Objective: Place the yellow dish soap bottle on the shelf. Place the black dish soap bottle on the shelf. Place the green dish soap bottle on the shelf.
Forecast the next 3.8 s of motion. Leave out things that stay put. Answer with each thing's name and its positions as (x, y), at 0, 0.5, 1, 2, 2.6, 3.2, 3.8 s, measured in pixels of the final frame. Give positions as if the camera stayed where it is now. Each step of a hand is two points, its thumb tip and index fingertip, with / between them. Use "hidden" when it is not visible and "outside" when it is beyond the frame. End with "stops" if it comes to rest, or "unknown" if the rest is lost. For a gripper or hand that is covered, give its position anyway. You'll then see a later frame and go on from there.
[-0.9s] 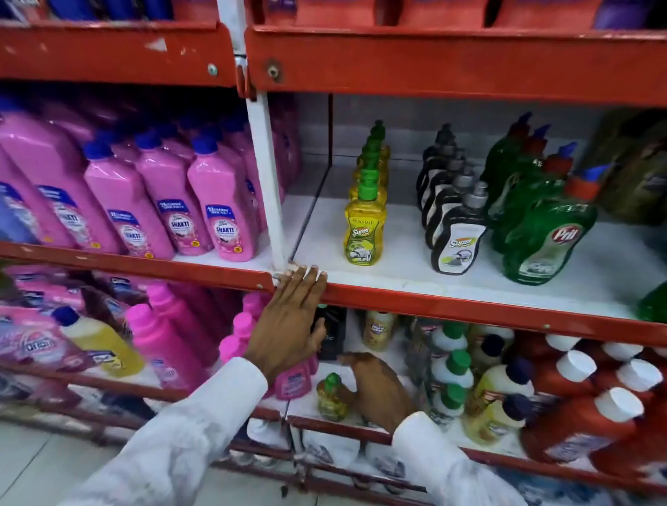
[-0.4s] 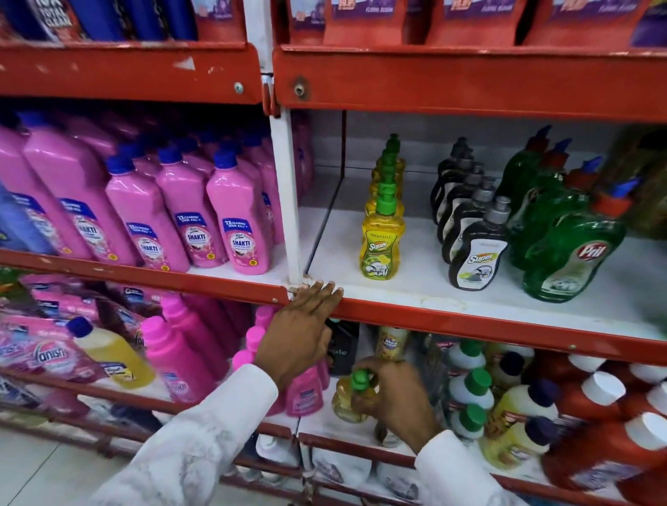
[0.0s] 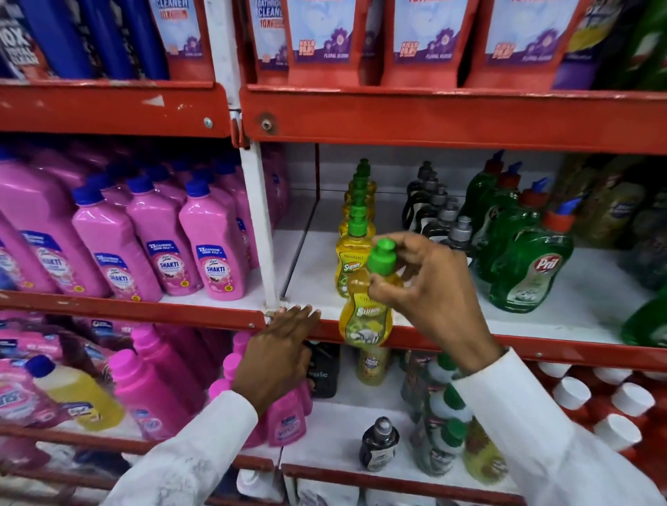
yellow dish soap bottle with green cap: (368, 300) (354, 280) stops
black dish soap bottle with grey cap: (379, 445) (379, 445) (379, 445) (494, 329) (462, 291) stops
green Pril dish soap bottle: (649, 321) (649, 321) (649, 321) (649, 321) (649, 321) (649, 321) outside
left hand: (301, 355)/(316, 319) (299, 360)/(317, 316) (337, 363)/(343, 323) (391, 367)/(408, 324) (416, 373)/(417, 323) (494, 384)/(485, 337) (499, 384)/(493, 337)
right hand: (370, 285)/(372, 250) (349, 264)/(352, 234) (410, 346)/(411, 332) (498, 319)/(505, 283) (459, 268)/(466, 248) (608, 329)/outside (622, 298)/outside

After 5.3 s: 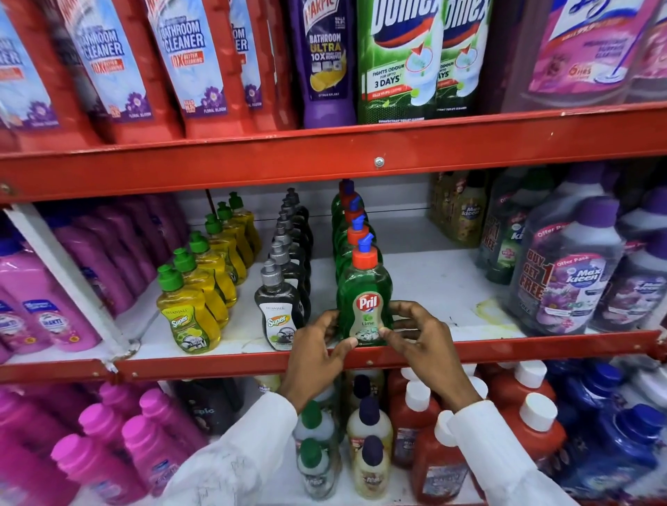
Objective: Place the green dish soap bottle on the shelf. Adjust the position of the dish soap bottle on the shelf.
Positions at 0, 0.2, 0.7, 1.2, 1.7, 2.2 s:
left hand: (357, 337)/(343, 310) (357, 335)/(344, 309) (255, 343)/(249, 325) (272, 340)/(266, 322) (169, 346)/(173, 340) (177, 344)/(177, 321)
right hand: (381, 331)/(387, 306) (381, 332)/(388, 307) (307, 345)/(305, 312) (297, 334)/(302, 314) (241, 350)/(240, 334) (203, 337)/(204, 315)

